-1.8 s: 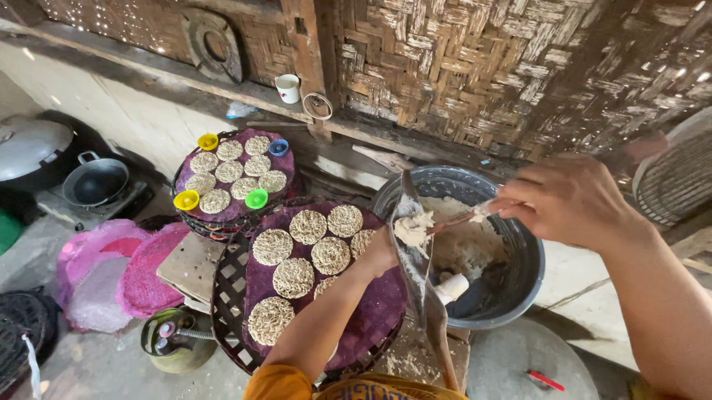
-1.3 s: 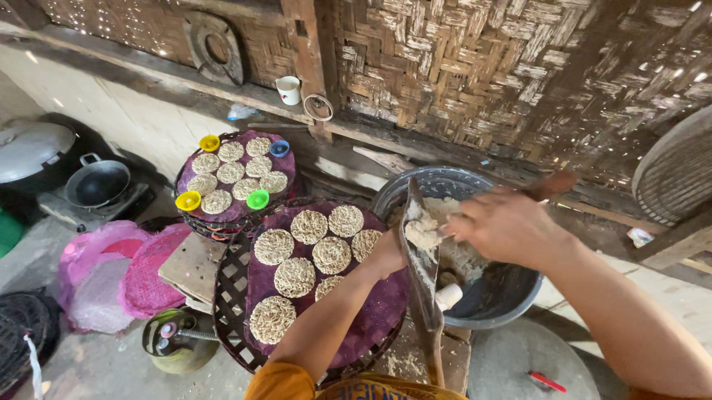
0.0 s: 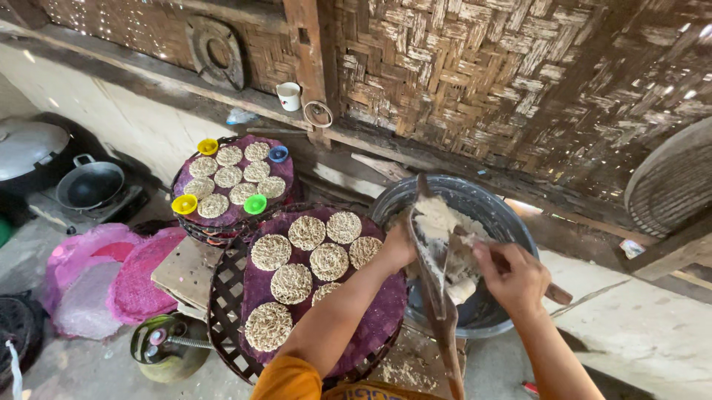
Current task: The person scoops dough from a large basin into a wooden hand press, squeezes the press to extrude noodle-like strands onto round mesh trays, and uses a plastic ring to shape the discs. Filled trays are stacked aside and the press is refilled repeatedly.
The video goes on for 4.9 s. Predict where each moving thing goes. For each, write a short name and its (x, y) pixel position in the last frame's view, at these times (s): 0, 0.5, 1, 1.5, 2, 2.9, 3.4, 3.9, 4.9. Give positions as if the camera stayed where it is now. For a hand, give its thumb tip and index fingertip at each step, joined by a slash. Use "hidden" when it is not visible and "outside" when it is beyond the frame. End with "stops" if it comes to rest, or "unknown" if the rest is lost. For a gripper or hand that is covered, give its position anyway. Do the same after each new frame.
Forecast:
wooden press half with metal barrel: (431, 239) (347, 217) (304, 309) (329, 305) (337, 300) (353, 326) (353, 334) (330, 291) (260, 353)
wooden press half with white plunger: (444, 313) (408, 290) (407, 285) (343, 286) (383, 271) (375, 303) (377, 316) (363, 280) (206, 340)
wooden-handled dough spatula: (512, 270) (492, 269) (477, 278) (462, 288) (445, 299) stops
left hand: (433, 232)/(427, 212) (371, 208)/(375, 197) (327, 316)/(332, 268) (333, 324)/(327, 295) (320, 335)/(330, 246) (255, 246)/(275, 247) (254, 245)/(276, 248) (347, 301)/(341, 283) (245, 320)/(250, 299)
right hand: (482, 247)/(493, 246) (483, 268)/(488, 263) (448, 307)/(386, 285) (359, 348)/(349, 284) (425, 350)/(391, 308) (432, 344)/(420, 346) (433, 358)/(422, 351) (402, 323)/(371, 296) (464, 261)/(462, 258)

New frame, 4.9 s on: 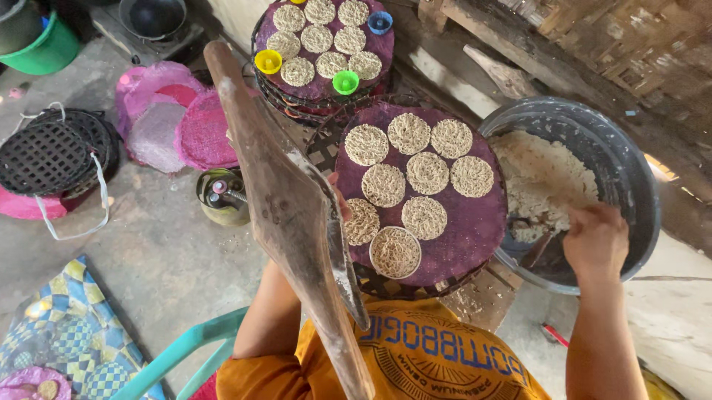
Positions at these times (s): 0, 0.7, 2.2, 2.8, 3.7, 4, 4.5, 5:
wooden press half with metal barrel: (337, 242) (332, 240) (486, 194) (505, 221) (500, 213) (478, 218) (497, 221) (398, 236)
wooden press half with white plunger: (289, 217) (283, 219) (538, 196) (548, 222) (530, 209) (504, 217) (525, 221) (418, 170)
white plastic shaping ring: (395, 252) (395, 252) (468, 222) stops
left hand: (329, 209)/(333, 189) (326, 215)/(329, 195) (481, 205)/(502, 145) (462, 84)/(503, 81) (455, 86)/(488, 97) (431, 91)/(461, 106) (439, 86)/(487, 98) (435, 173)/(433, 162)
right hand: (567, 212)/(564, 208) (420, 242)/(427, 245) (572, 265)/(503, 236) (581, 244)/(533, 264) (562, 244)/(550, 268) (529, 248)/(522, 270) (550, 262)/(534, 268) (494, 210)/(495, 203)

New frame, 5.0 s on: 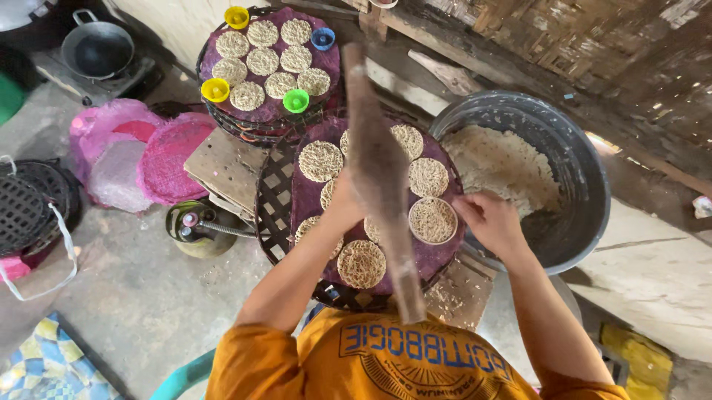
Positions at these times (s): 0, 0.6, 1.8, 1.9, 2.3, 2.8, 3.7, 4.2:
wooden press half with metal barrel: (367, 246) (261, 281) (306, 281) (287, 285) (225, 324) (195, 328) (231, 215) (275, 224)
wooden press half with white plunger: (378, 178) (212, 259) (256, 254) (234, 262) (166, 335) (134, 335) (254, 215) (290, 224)
white plastic shaping ring: (433, 220) (433, 244) (414, 265) (414, 263) (487, 286) hidden hidden hidden
left hand: (394, 179)/(392, 168) (247, 227)/(260, 216) (287, 232)/(286, 230) (272, 240)/(270, 236) (214, 292)/(211, 284) (168, 287)/(162, 273) (237, 222)/(225, 198) (176, 202)/(178, 188)
right hand: (456, 206)/(458, 199) (455, 231)/(459, 230) (429, 261)/(446, 264) (429, 260)/(444, 263) (477, 280)/(478, 281) (443, 265)/(453, 272) (254, 273)/(259, 256) (270, 237)/(285, 216)

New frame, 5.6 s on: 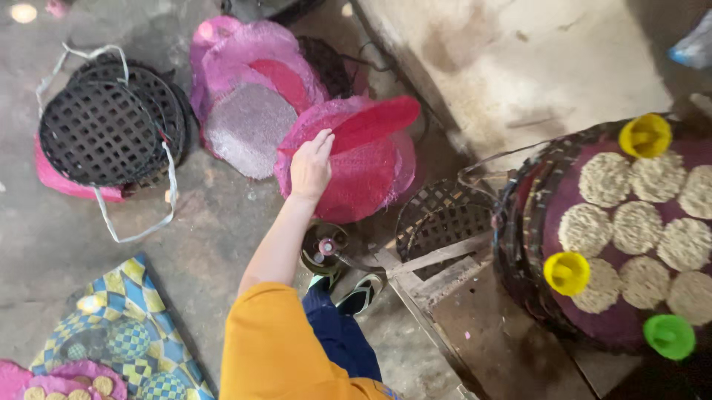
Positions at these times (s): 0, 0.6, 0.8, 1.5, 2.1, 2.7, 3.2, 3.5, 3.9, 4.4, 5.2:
round crimson mesh sheet: (354, 128) outside outside outside outside outside outside outside stops
left hand: (330, 155)/(337, 133) outside outside outside outside outside outside outside outside outside outside

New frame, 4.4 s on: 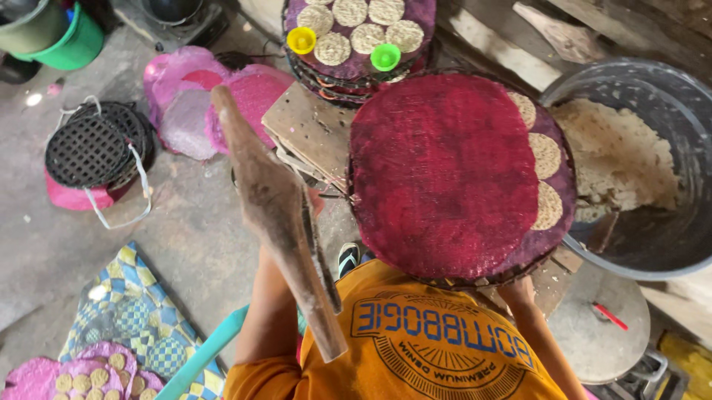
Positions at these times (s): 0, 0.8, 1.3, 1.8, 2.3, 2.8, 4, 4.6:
wooden press half with metal barrel: (310, 228) (326, 244) (394, 207) (447, 219) (423, 226) (434, 211) (474, 188) (588, 214)
wooden press half with white plunger: (273, 211) (289, 220) (424, 192) (478, 215) (448, 219) (460, 208) (508, 173) outside
wooden-handled dough spatula: (602, 230) (602, 230) (602, 230) (602, 230) (602, 230) (602, 230) (602, 230) (579, 223)
left hand: (280, 145)/(230, 115) (305, 191)/(316, 181) (405, 211)/(395, 180) (367, 93)/(408, 94) (349, 104)/(381, 109) (359, 78)/(410, 85) (483, 206)/(472, 186) (547, 230)/(557, 206)
right hand: (485, 256)/(487, 244) (449, 265)/(440, 255) (474, 255)/(433, 259) (529, 248)/(506, 271) (495, 256)/(491, 281) (496, 253)/(490, 256) (537, 248)/(517, 250) outside

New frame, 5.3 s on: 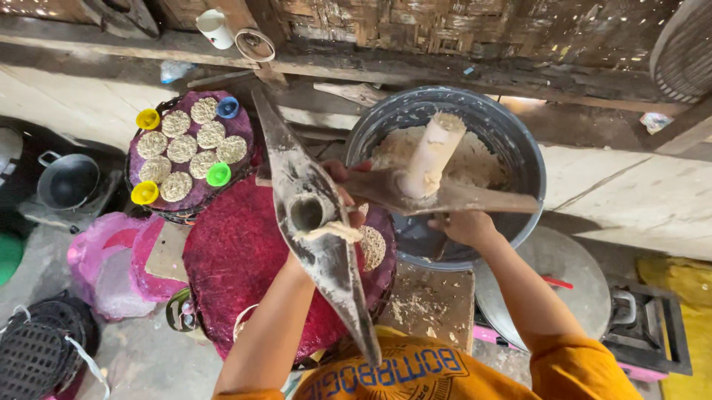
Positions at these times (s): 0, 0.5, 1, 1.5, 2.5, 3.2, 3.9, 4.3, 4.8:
wooden press half with metal barrel: (310, 220) (254, 261) (272, 286) (272, 283) (273, 301) (266, 302) (261, 295) (270, 287) (418, 210)
wooden press half with white plunger: (417, 192) (359, 238) (367, 277) (370, 279) (368, 287) (361, 287) (362, 285) (366, 280) (447, 271)
wooden-handled dough spatula: (443, 226) (490, 205) (487, 199) (458, 222) (486, 232) (474, 224) (412, 241) (446, 229) (556, 165)
left hand: (369, 227)/(348, 178) (306, 267)/(288, 242) (324, 291)/(304, 273) (324, 302)/(306, 269) (309, 295)/(306, 272) (324, 313)/(306, 273) (315, 303)/(308, 270) (315, 290)/(311, 262) (422, 220)/(418, 208)
right hand: (433, 216)/(433, 199) (506, 216)/(500, 208) (481, 206)/(486, 210) (460, 223)/(459, 224) (502, 233)/(495, 235) (480, 228)/(480, 227) (423, 249)/(415, 246) (466, 237)/(448, 231) (582, 178)/(550, 177)

